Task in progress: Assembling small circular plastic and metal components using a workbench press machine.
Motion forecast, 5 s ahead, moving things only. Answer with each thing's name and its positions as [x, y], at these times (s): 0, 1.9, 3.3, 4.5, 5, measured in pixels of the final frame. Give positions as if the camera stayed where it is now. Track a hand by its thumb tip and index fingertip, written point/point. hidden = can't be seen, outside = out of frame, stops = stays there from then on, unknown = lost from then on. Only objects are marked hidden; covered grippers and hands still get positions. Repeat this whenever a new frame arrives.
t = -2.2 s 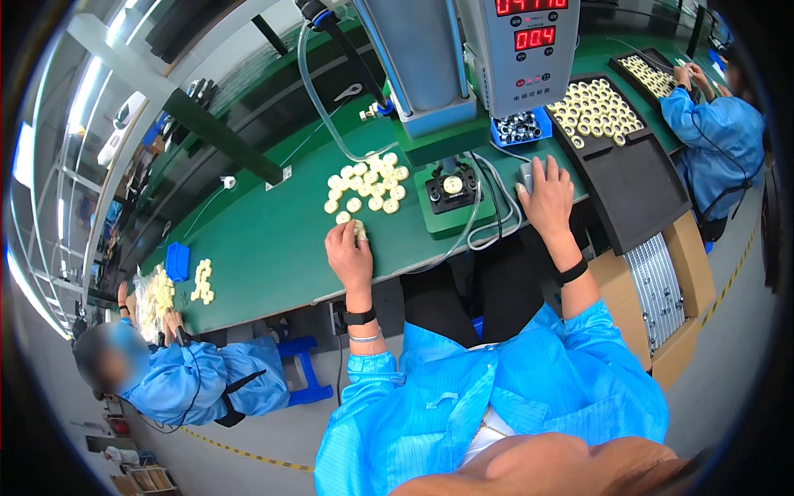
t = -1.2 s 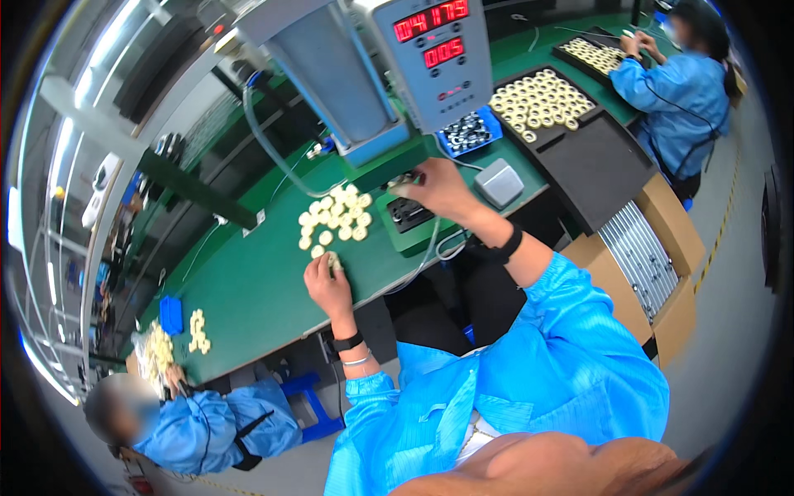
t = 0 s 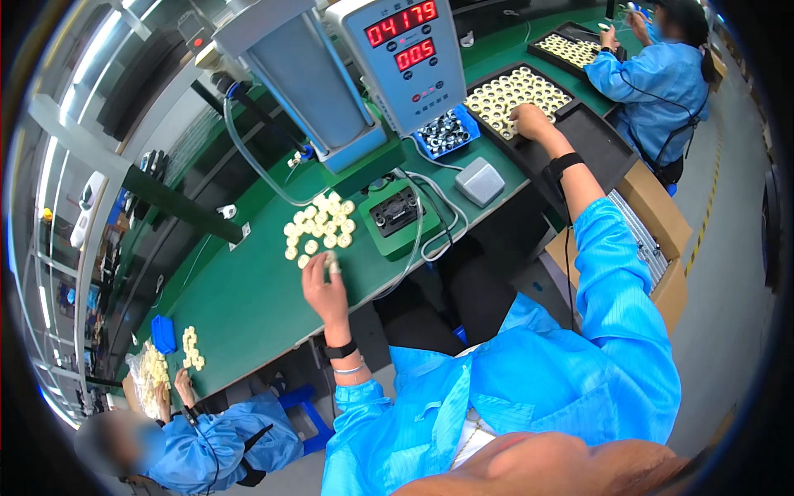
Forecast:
cream plastic wheel: [330, 258] [397, 206] stops
left hand: [333, 268]/[325, 254] [355, 254]/[349, 239] [356, 258]/[347, 249] stops
right hand: [519, 123]/[512, 119] [449, 139]/[448, 139] [392, 194]/[385, 172] [457, 178]/[437, 148] [409, 199]/[384, 179]

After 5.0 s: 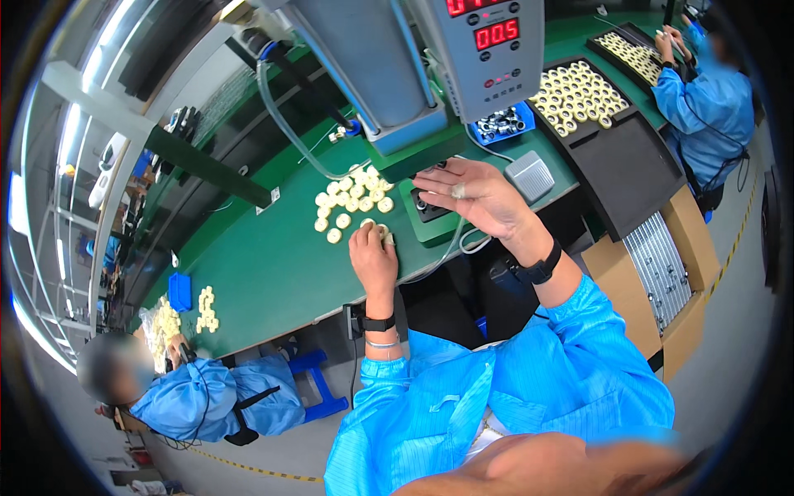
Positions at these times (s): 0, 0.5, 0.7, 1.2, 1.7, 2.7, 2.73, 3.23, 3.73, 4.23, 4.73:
cream plastic wheel: [436, 191] [436, 191] [436, 191] [436, 191] [424, 170] [576, 118] [575, 118] [576, 117] hidden hidden hidden
cream plastic wheel: [368, 224] [368, 224] [368, 224] [368, 224] [368, 224] [368, 224] [368, 224] [368, 224] [368, 224] [366, 225] [394, 217]
left hand: [386, 240]/[380, 229] [384, 240]/[379, 228] [386, 240]/[380, 228] [385, 240]/[379, 229] [383, 242]/[376, 230] [383, 242]/[375, 229] [383, 241]/[376, 228] [384, 240]/[376, 229] [384, 241]/[375, 229] [384, 240]/[380, 229] [397, 228]/[391, 222]
right hand: [452, 189]/[427, 163] [511, 189]/[516, 159] [510, 184]/[516, 159] [510, 182]/[517, 155] [421, 181]/[423, 156] [579, 119]/[577, 114] [581, 117]/[579, 114] [585, 115]/[582, 110] [586, 109]/[579, 104] [587, 108]/[578, 101] [560, 132]/[548, 118]

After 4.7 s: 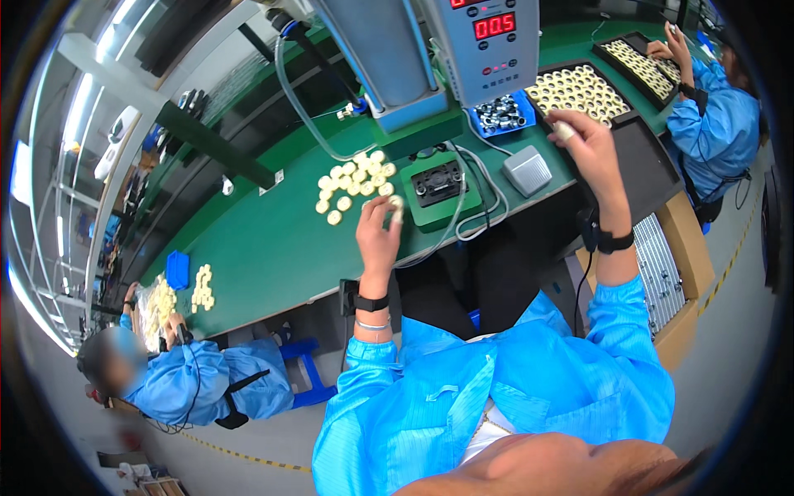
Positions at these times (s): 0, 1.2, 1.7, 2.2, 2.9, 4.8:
cream plastic wheel: [395, 202] [437, 180] stops
small metal bearing: hidden hidden [491, 109] [430, 151] [421, 160] [436, 153]
left hand: [397, 213]/[391, 207] [432, 186]/[440, 167] [433, 190]/[443, 171] [385, 222]/[378, 203] [388, 225]/[383, 210] unknown
right hand: [560, 128]/[549, 114] [495, 106]/[494, 106] [495, 108]/[487, 104] [438, 148]/[429, 145] [454, 161]/[435, 152] [445, 155]/[436, 146]

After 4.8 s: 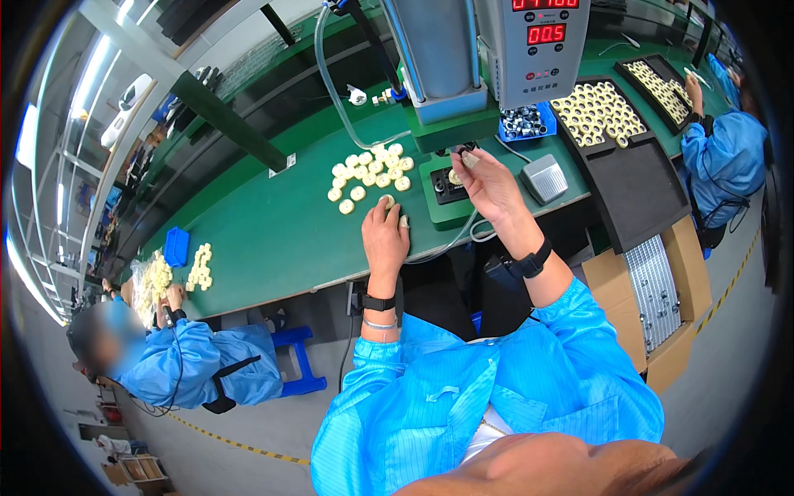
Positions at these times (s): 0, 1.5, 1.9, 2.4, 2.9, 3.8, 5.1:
cream plastic wheel: [455, 177] [455, 177] [455, 177] [455, 177] [454, 154] [609, 132] hidden
right hand: [468, 154]/[460, 145] [483, 176]/[472, 152] [529, 184]/[537, 160] [528, 185]/[537, 157] [445, 168]/[448, 147] [609, 137]/[607, 131] [605, 129]/[605, 120]

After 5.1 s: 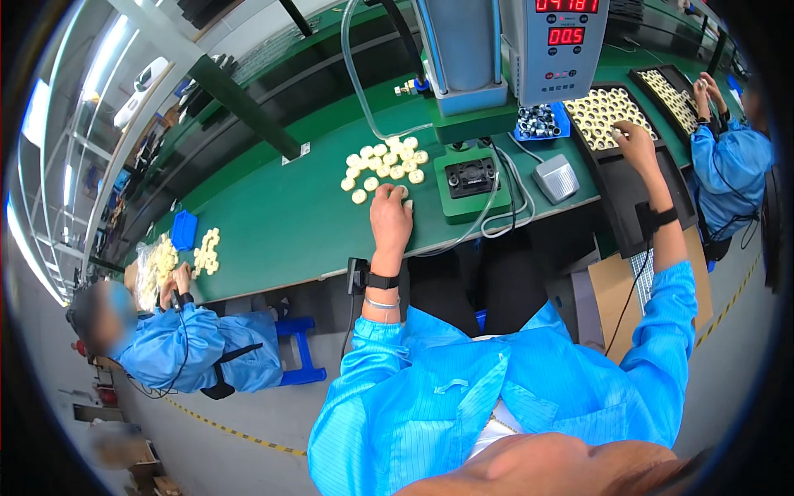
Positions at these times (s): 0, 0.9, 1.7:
cream plastic wheel: [401, 192] [472, 170] [473, 173]
left hand: [404, 204]/[400, 188] [463, 183]/[470, 170] [465, 181]/[477, 164]
right hand: [616, 135]/[617, 126] [537, 131]/[539, 124] [542, 124]/[541, 125]

